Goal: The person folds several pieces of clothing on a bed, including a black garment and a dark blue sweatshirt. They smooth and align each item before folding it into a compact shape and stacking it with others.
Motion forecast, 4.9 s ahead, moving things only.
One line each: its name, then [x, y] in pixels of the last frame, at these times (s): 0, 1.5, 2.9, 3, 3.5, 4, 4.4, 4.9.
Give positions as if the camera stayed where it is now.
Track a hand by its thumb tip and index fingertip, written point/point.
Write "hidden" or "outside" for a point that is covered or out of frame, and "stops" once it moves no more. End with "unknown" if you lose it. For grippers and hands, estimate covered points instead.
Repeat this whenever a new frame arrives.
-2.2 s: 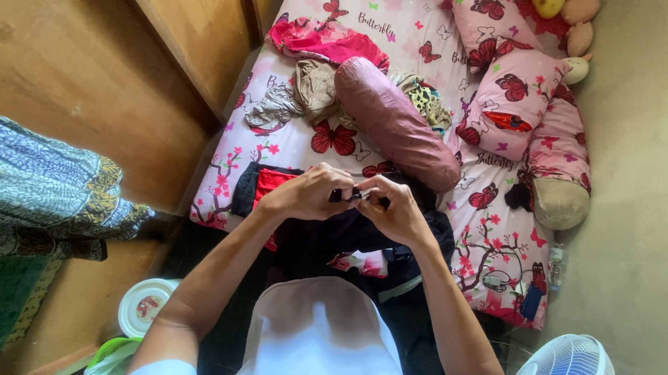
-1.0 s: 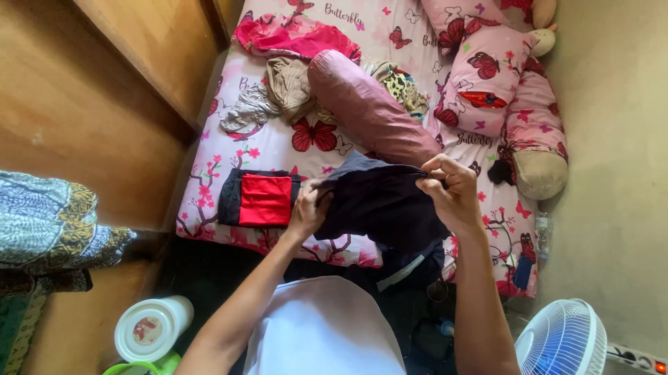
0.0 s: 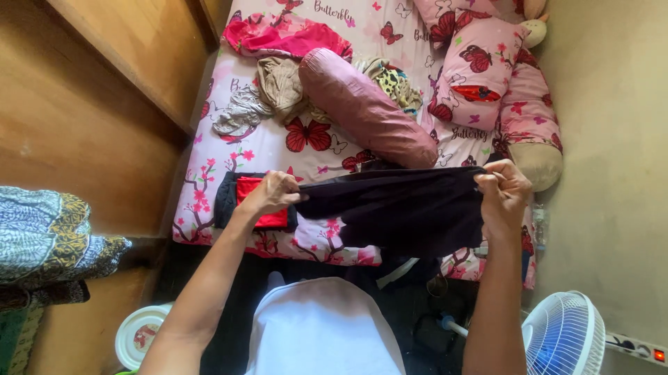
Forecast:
black garment: [397, 206] [374, 205] [315, 199] [307, 195] [323, 209] [330, 208] [343, 189] [332, 207]
left hand: [298, 200]/[297, 202] [256, 157]/[260, 150] [140, 108]/[138, 108] [110, 111]/[110, 109] [165, 142]/[165, 130] [129, 129]/[129, 122] [73, 142]/[70, 145] [276, 215]/[290, 215]
right hand: [478, 176]/[480, 176] [447, 183]/[449, 184] [472, 218]/[484, 204] [485, 223]/[496, 224] [466, 196]/[465, 182] [503, 192]/[521, 190] [579, 173]/[596, 185] [372, 221]/[378, 228]

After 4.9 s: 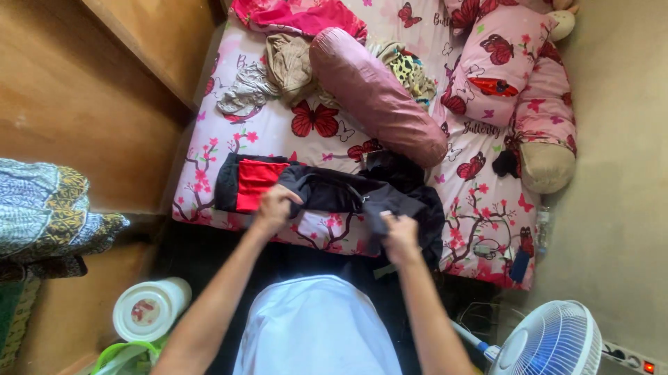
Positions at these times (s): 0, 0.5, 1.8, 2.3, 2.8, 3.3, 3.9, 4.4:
black garment: [342, 194] [340, 192] [317, 200] [291, 153] [266, 136] [295, 145] [369, 155] [374, 169]
left hand: [285, 198]/[299, 199] [314, 246]/[318, 232] [248, 203]/[246, 197] [163, 183]/[163, 184] [58, 141]/[30, 155] [96, 103]/[79, 108] [154, 133]/[161, 130] [206, 152]/[196, 149]
right hand: [383, 211]/[388, 219] [319, 231]/[319, 233] [340, 186]/[343, 186] [412, 127]/[416, 130] [462, 122]/[458, 119] [494, 129]/[489, 124] [580, 136]/[570, 131] [603, 141]/[599, 138]

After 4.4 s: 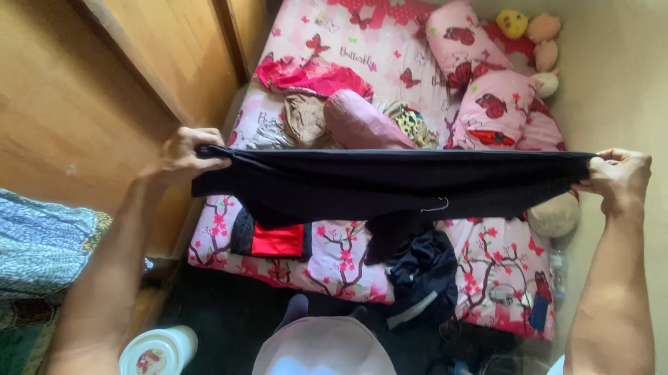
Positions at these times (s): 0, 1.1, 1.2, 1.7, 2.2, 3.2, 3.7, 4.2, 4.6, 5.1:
black garment: [381, 185] [343, 188] [338, 191] [321, 209] [341, 182] [330, 191] [323, 186] [331, 179] stops
left hand: [229, 164]/[221, 161] [220, 150]/[216, 145] [222, 159]/[220, 154] [216, 192]/[208, 190] [309, 153]/[306, 137] [304, 176]/[294, 179] [293, 155]/[290, 148] [310, 111]/[315, 102] [331, 156]/[316, 144] [312, 164]/[312, 165]
right hand: [592, 163]/[588, 161] [495, 215]/[489, 218] [476, 219]/[471, 222] [438, 239]/[437, 238] [408, 177]/[414, 172] [351, 182]/[355, 178] [330, 161]/[331, 160] [352, 140]/[354, 143] [358, 154]/[360, 152] [351, 213]/[354, 192]

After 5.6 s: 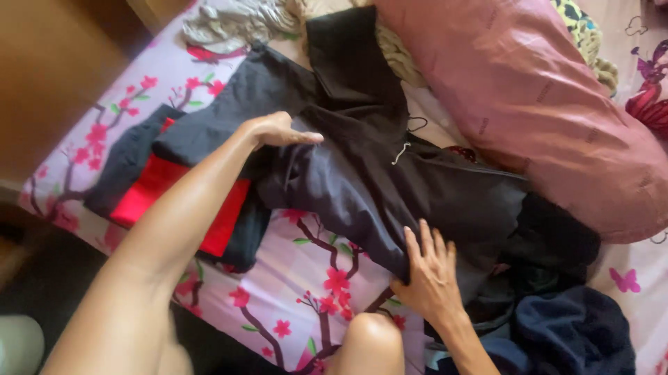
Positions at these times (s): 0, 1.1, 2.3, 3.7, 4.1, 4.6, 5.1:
black garment: [355, 172] [389, 178] [373, 176] [355, 179] [360, 173] [363, 169] [356, 181]
left hand: [320, 139]/[287, 130] [340, 90]/[362, 67] [187, 165]/[198, 162] [352, 57]/[341, 62] [387, 75]/[394, 58] [338, 201]/[363, 205] [304, 221]/[319, 224]
right hand: [395, 285]/[405, 229] [459, 289]/[472, 272] [565, 312]/[571, 296] [398, 113]/[403, 93] [410, 126]/[423, 94] [393, 229]/[385, 207] [369, 263]/[361, 240]

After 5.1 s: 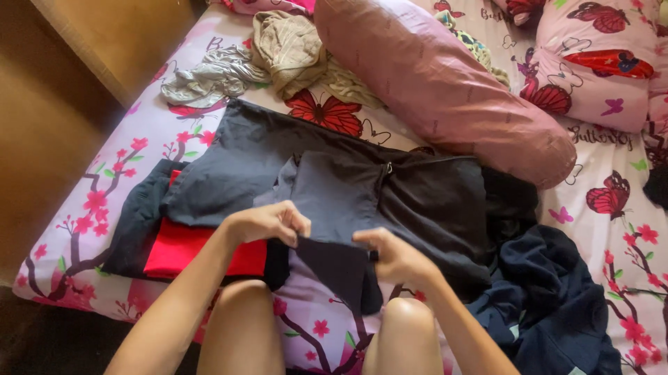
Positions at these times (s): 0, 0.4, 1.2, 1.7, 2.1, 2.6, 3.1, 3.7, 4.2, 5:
black garment: [334, 198] [335, 193] [340, 193] [337, 192] [333, 195] [313, 190] [299, 174] [314, 183] [411, 198] [365, 203]
left hand: [296, 241]/[310, 240] [316, 185]/[313, 182] [347, 196]/[342, 174] [333, 196]/[321, 168] [370, 208]/[365, 179] [315, 159]/[326, 165] [321, 184]/[321, 164] [344, 195]/[340, 166] [383, 224]/[381, 198] [348, 175]/[351, 152]
right hand: [359, 266]/[348, 247] [365, 195]/[367, 193] [351, 204]/[364, 178] [393, 212]/[405, 193] [458, 221]/[471, 224] [384, 157]/[383, 151] [338, 182]/[346, 173] [385, 188]/[391, 186] [461, 177]/[470, 167] [374, 178]/[377, 158]

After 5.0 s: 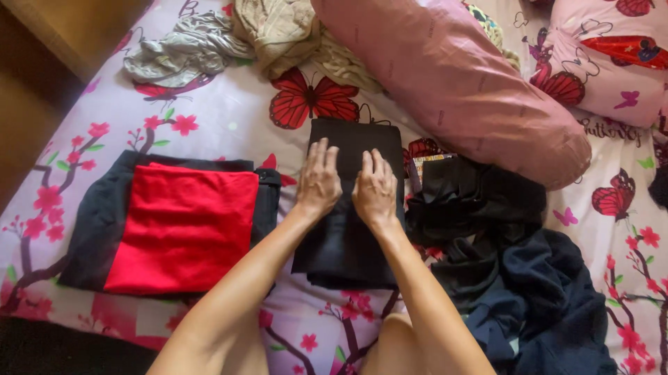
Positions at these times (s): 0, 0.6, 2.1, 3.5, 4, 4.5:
black garment: [350, 206] [343, 219] [332, 177] [182, 220] [186, 227] [183, 230]
left hand: [331, 174]/[334, 149] [346, 164]/[336, 143] [234, 202]/[293, 210] [96, 215]/[81, 203] [121, 258]/[100, 262] [177, 223]/[139, 189]
right hand: [360, 178]/[364, 156] [354, 165]/[370, 147] [353, 165]/[352, 129] [261, 194]/[272, 168] [245, 229]/[282, 184] [209, 224]/[215, 185]

